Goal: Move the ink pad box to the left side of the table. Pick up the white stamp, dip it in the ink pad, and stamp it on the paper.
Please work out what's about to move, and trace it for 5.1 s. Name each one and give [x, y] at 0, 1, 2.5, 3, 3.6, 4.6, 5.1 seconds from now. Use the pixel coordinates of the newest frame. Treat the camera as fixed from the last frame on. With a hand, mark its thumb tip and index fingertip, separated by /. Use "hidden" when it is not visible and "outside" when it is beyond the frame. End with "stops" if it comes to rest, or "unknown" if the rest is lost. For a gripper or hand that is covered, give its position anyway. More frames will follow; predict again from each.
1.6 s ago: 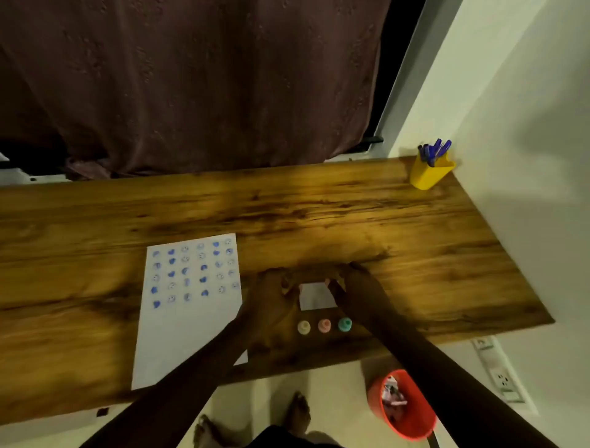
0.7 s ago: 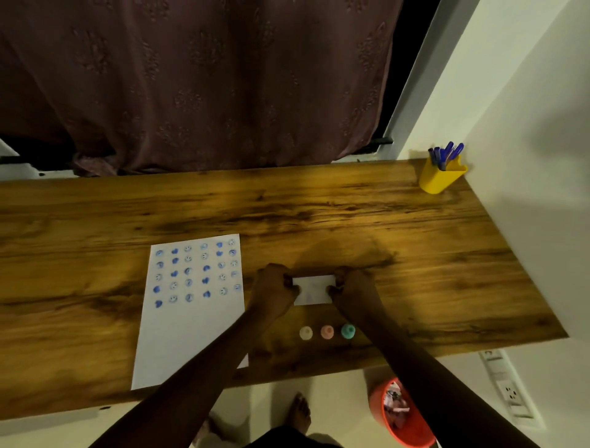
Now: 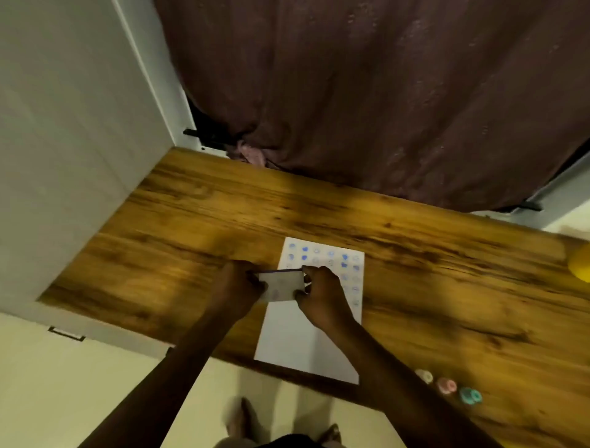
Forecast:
ink pad box with white lid: [280, 285] [223, 302] [224, 292] [227, 294] [224, 290] stops
white stamp: [424, 376] [424, 376] [424, 376] [424, 376] [424, 376] [423, 367] [398, 324]
left hand: [265, 284]/[260, 273] [203, 291]/[203, 291] [199, 299]/[208, 281] [203, 298]/[211, 282] [251, 282]/[255, 280] [397, 359]/[397, 340] [390, 329]/[395, 307]
right hand: [293, 292]/[299, 266] [232, 312]/[240, 284] [241, 282]/[246, 276] [246, 284]/[251, 273] [289, 285]/[295, 277] [425, 364]/[426, 363] [403, 324]/[402, 323]

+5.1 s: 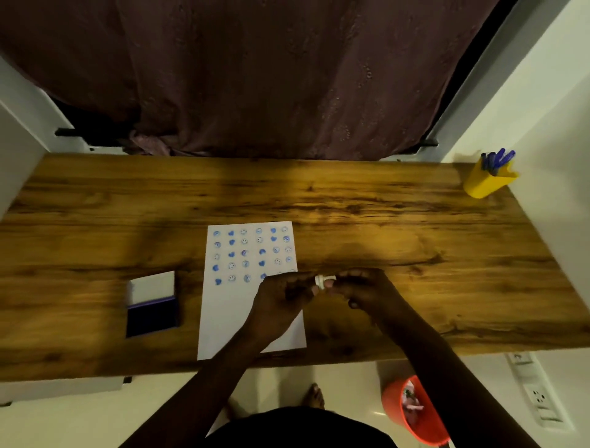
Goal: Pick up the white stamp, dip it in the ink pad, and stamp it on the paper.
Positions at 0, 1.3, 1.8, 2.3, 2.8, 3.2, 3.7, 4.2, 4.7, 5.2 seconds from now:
white stamp: [324, 281] [155, 315] [154, 320] [157, 317] [217, 294] [211, 292] [213, 293] [211, 276] [248, 291] [295, 286]
white stamp cap: [318, 281] [77, 338] [97, 324] [113, 314] [145, 314] [149, 308] [154, 305] [178, 300] [236, 292] [287, 286]
left hand: [317, 288]/[316, 266] [74, 339]/[86, 340] [95, 325]/[101, 326] [110, 319]/[116, 313] [141, 319]/[146, 310] [147, 314]/[145, 303] [151, 311]/[146, 295] [180, 305]/[174, 294] [233, 296]/[232, 270] [283, 291]/[288, 277]
right hand: [327, 280]/[328, 279] [154, 317]/[158, 304] [166, 322]/[168, 320] [161, 319]/[164, 312] [212, 294]/[221, 290] [204, 295]/[214, 287] [206, 297]/[215, 284] [209, 276]/[212, 266] [246, 296]/[246, 281] [297, 288]/[293, 283]

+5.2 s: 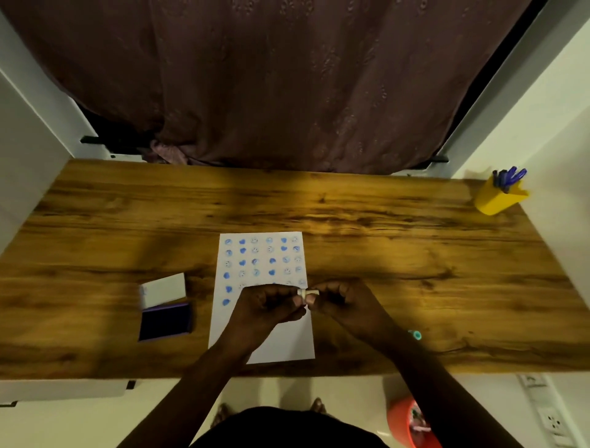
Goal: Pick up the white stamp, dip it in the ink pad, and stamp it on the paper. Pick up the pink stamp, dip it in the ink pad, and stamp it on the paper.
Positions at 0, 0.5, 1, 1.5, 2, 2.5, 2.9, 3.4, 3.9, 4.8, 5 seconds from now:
white stamp: [309, 295] [378, 252] stops
pink stamp: hidden hidden hidden [396, 333] [378, 309] [318, 302] [240, 297] [169, 317] [167, 315] [231, 280] [249, 292]
pink stamp cap: hidden hidden hidden hidden hidden [309, 304] [216, 315] [111, 343] [108, 336] [161, 318] [176, 318]
left hand: [297, 300]/[303, 285] [322, 298]/[329, 290] [327, 297]/[334, 288] [346, 302]/[350, 295] [360, 308]/[356, 293] [304, 310]/[308, 293] [216, 317]/[220, 313] [110, 346]/[119, 344] [104, 337]/[114, 336] [157, 322]/[158, 308] [178, 323]/[172, 312]
right hand: [310, 297]/[306, 292] [378, 251]/[380, 255] [379, 248]/[381, 237] [400, 337]/[391, 317] [377, 310]/[373, 307] [322, 307]/[315, 294] [237, 303]/[239, 291] [165, 316]/[174, 308] [165, 318]/[167, 304] [225, 280]/[233, 279] [244, 295]/[251, 291]

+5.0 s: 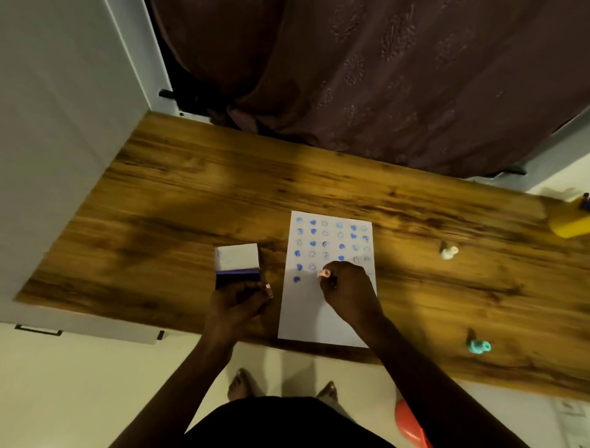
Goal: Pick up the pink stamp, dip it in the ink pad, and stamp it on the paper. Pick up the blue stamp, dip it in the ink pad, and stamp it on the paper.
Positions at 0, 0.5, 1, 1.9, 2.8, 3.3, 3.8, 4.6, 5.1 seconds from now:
pink stamp: [324, 274] [314, 277] [315, 277] [372, 281] [475, 273] [468, 255] stops
blue stamp: [479, 346] [479, 346] [479, 346] [479, 346] [479, 346] [479, 346] [479, 346] [471, 317] [425, 292]
pink stamp cap: [268, 288] [277, 283] [286, 278] [365, 280] hidden hidden hidden hidden hidden
left hand: [268, 293]/[267, 282] [276, 288]/[273, 272] [287, 280]/[283, 275] [361, 283]/[359, 251] [434, 295]/[437, 280] [428, 304]/[430, 292] [437, 304]/[442, 292] [472, 319]/[470, 299] [409, 296]/[416, 279]
right hand: [319, 276]/[324, 273] [307, 281]/[314, 272] [308, 280]/[314, 266] [375, 280]/[371, 270] [473, 273]/[478, 276] [474, 253]/[465, 251] [485, 273]/[486, 257] [477, 311]/[476, 317] [431, 289]/[425, 285]

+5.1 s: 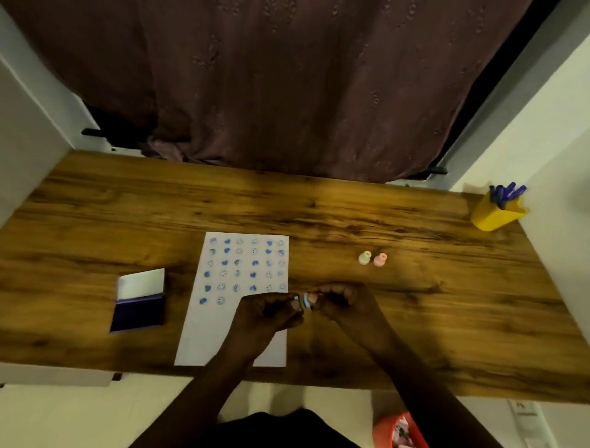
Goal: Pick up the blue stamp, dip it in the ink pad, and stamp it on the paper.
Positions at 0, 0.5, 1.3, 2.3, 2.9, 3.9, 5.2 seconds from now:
blue stamp: [308, 300] [189, 300] [147, 313] [226, 281] [237, 297] [237, 300] [302, 302]
blue stamp cap: [299, 301] [142, 298] [74, 314] [132, 304] [157, 297] [205, 304] [297, 301]
left hand: [294, 306]/[297, 287] [142, 305]/[144, 297] [70, 320]/[80, 313] [129, 311]/[132, 295] [156, 305]/[149, 291] [208, 313]/[202, 289] [298, 314]/[297, 288]
right hand: [312, 296]/[309, 293] [182, 306]/[188, 296] [144, 319]/[149, 307] [217, 281]/[226, 280] [225, 301]/[234, 291] [230, 300]/[236, 295] [306, 297]/[305, 298]

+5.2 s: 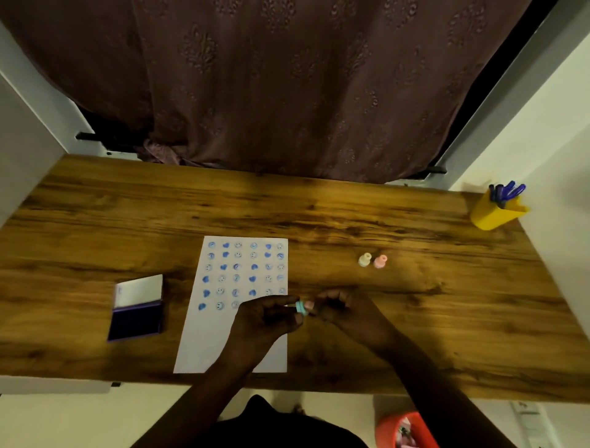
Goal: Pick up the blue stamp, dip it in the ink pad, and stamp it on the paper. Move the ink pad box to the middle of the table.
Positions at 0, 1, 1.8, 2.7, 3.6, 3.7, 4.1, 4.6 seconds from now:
ink pad box with white lid: [137, 307] [137, 307] [137, 307] [137, 306] [135, 316] [130, 322] [133, 330] [132, 333]
blue stamp: [302, 307] [341, 255] stops
left hand: [299, 320]/[297, 294] [291, 320]/[278, 300] [159, 313]/[156, 309] [102, 303]/[104, 300] [96, 314]/[104, 304] [90, 319]/[101, 307] [94, 331]/[102, 317] [95, 334]/[97, 330]
right hand: [307, 303]/[305, 303] [339, 258]/[339, 244] [220, 272]/[222, 272] [155, 292]/[159, 291] [156, 300]/[159, 295] [159, 306]/[157, 299] [158, 319]/[153, 312] [153, 319]/[152, 314]

